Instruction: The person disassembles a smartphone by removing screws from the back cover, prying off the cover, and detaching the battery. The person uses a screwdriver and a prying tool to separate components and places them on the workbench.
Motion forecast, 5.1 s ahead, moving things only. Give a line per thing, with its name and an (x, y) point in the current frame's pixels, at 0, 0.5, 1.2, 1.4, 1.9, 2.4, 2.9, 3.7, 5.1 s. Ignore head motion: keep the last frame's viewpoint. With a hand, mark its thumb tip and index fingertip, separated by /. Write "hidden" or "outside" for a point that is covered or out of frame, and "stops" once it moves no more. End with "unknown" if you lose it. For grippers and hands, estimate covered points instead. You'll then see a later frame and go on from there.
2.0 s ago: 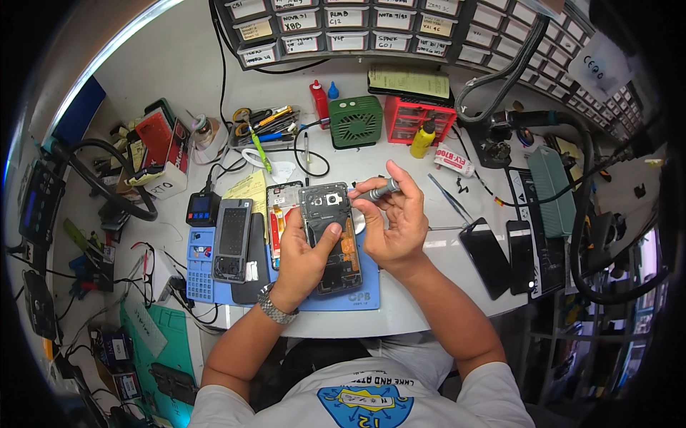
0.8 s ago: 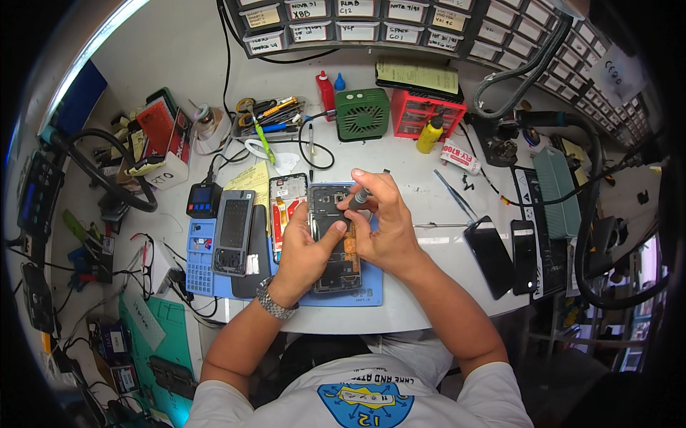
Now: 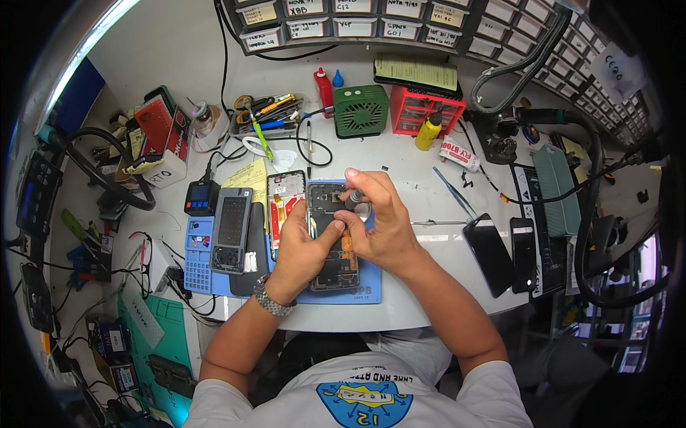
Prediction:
gray precision screwdriver: (354, 199) (364, 192) (349, 206) (347, 204) (346, 206) (364, 190) (372, 182) (363, 192) (367, 184)
left hand: (343, 223)/(334, 203) (345, 224)/(336, 202) (349, 231)/(344, 211) (351, 233)/(347, 213) (351, 233)/(346, 211) (348, 233)/(342, 214) (339, 225)/(329, 203) stops
right hand: (349, 209)/(349, 172) (351, 207)/(368, 161) (339, 221)/(344, 183) (352, 210)/(346, 175) (344, 218)/(340, 181) (350, 210)/(369, 157) (355, 201)/(383, 150) (351, 208)/(360, 167) (354, 200)/(372, 156)

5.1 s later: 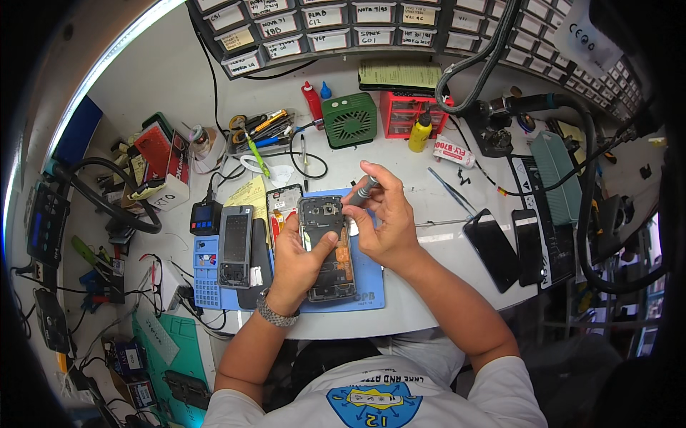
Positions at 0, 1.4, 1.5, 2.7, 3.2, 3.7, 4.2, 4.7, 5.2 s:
right hand: (350, 209)/(362, 164) (347, 217)/(349, 177) (347, 215)/(349, 175) (351, 202)/(360, 166) (356, 202)/(357, 164) (361, 205)/(349, 167) (353, 209)/(352, 167) (355, 208)/(352, 166) (355, 204)/(367, 159)

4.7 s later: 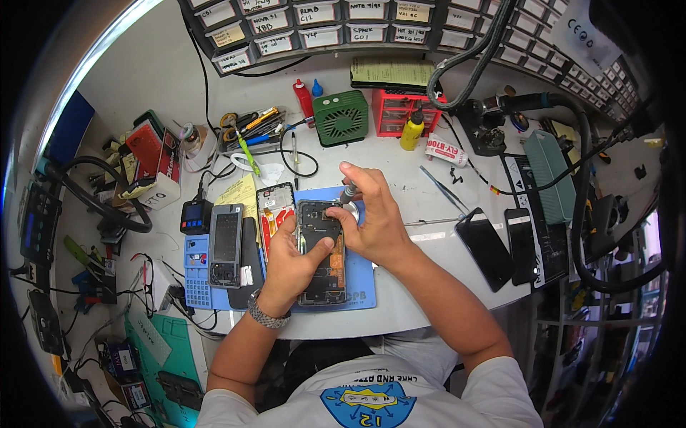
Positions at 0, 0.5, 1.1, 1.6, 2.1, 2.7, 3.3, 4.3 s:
black smartphone with exposed internals: (322, 253) (323, 254) (323, 255) (323, 255) (323, 255) (322, 256) (322, 256) (308, 248)
gray precision screwdriver: (348, 194) (356, 186) (349, 190) (347, 192) (348, 193) (346, 195) (346, 193) (363, 181)
left hand: (333, 239)/(323, 217) (336, 242)/(325, 219) (335, 244)/(325, 221) (334, 243)/(325, 222) (336, 245)/(327, 222) (336, 245)/(326, 223) (334, 244)/(325, 224) (319, 235)/(310, 217)
right hand: (346, 206)/(343, 164) (346, 203)/(359, 157) (339, 202)/(348, 162) (338, 207)/(344, 166) (339, 209)/(344, 169) (344, 207)/(339, 167) (339, 205)/(341, 165) (351, 197)/(347, 159)

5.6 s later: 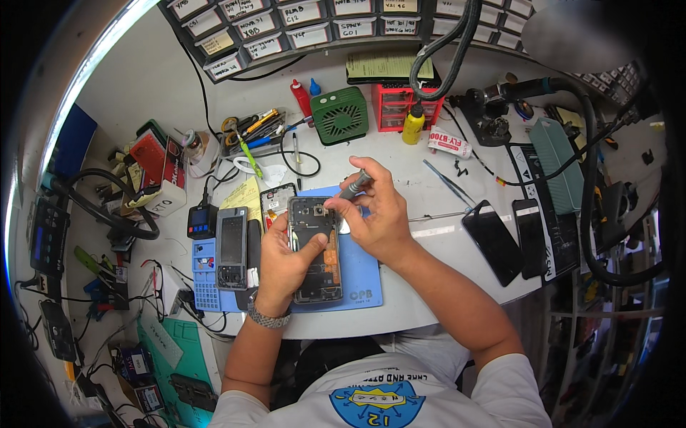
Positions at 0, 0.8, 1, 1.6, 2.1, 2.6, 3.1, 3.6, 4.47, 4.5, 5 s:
black smartphone with exposed internals: (315, 249) (313, 247) (312, 245) (316, 233) (337, 231) (295, 219) (327, 247) (336, 257) stops
gray precision screwdriver: (355, 186) (365, 179) (366, 179) (385, 165) (396, 159) (380, 164) (359, 193) (349, 205) stops
left hand: (326, 236)/(316, 215) (321, 233)/(314, 211) (320, 232)/(312, 211) (322, 232)/(311, 208) (327, 237)/(341, 205) (302, 202)/(295, 186) (338, 235)/(331, 213) (352, 248)/(346, 219) (353, 248)/(349, 226) stops
right hand: (333, 202)/(352, 159) (349, 179)/(370, 158) (352, 177)/(371, 157) (362, 167)/(394, 141) (374, 157)/(408, 134) (358, 167)/(385, 135) (337, 204)/(354, 166) (330, 218)/(347, 178) (330, 224)/(342, 189) stops

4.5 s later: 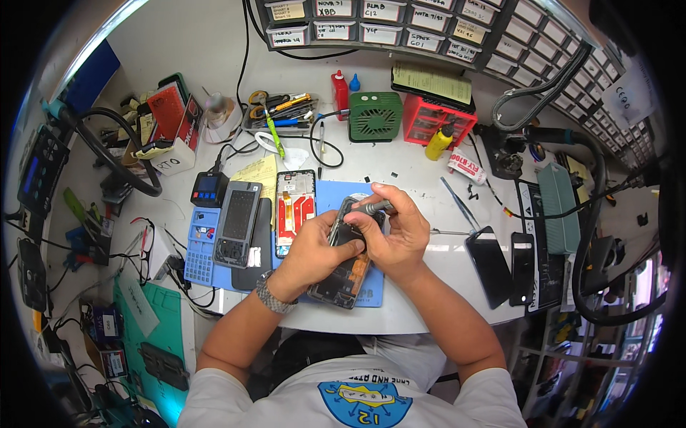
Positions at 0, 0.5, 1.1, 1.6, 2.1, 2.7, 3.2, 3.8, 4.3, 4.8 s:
gray precision screwdriver: (369, 209) (369, 207) (371, 209) (362, 216) (358, 216) (357, 219) (357, 219) (372, 199) (362, 204) (360, 210)
right hand: (348, 218)/(371, 187) (350, 218)/(373, 185) (352, 215)/(377, 181) (352, 226)/(356, 193) (357, 227)/(353, 189) (357, 227)/(350, 194) (351, 226)/(350, 193) (360, 213)/(380, 166) (358, 214)/(360, 179) (352, 220)/(359, 182)

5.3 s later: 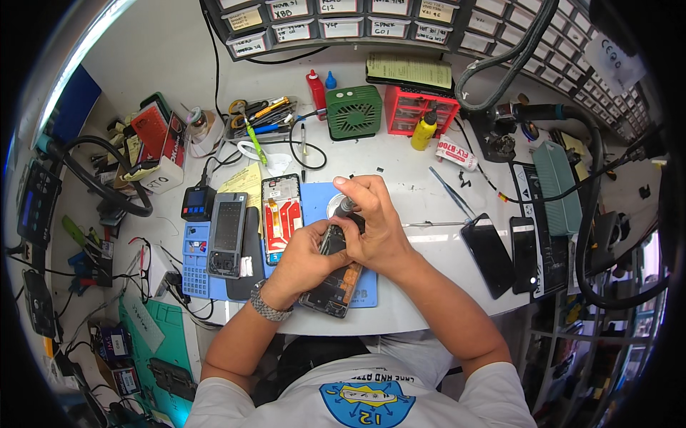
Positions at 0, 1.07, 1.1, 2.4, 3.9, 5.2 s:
black smartphone with exposed internals: (333, 266) (334, 268) (334, 268) (335, 266) (307, 227) (307, 222)
gray precision screwdriver: (345, 208) (354, 202) (355, 201) (350, 202) (369, 182) hidden
left hand: (354, 258)/(351, 234) (354, 259)/(351, 241) (354, 258)/(351, 241) (354, 258)/(352, 238) (320, 226)/(318, 179) (314, 207)/(313, 185)
right hand: (343, 219)/(336, 181) (349, 209)/(351, 173) (346, 211)/(350, 173) (348, 214)/(344, 170) (356, 201)/(385, 148) outside

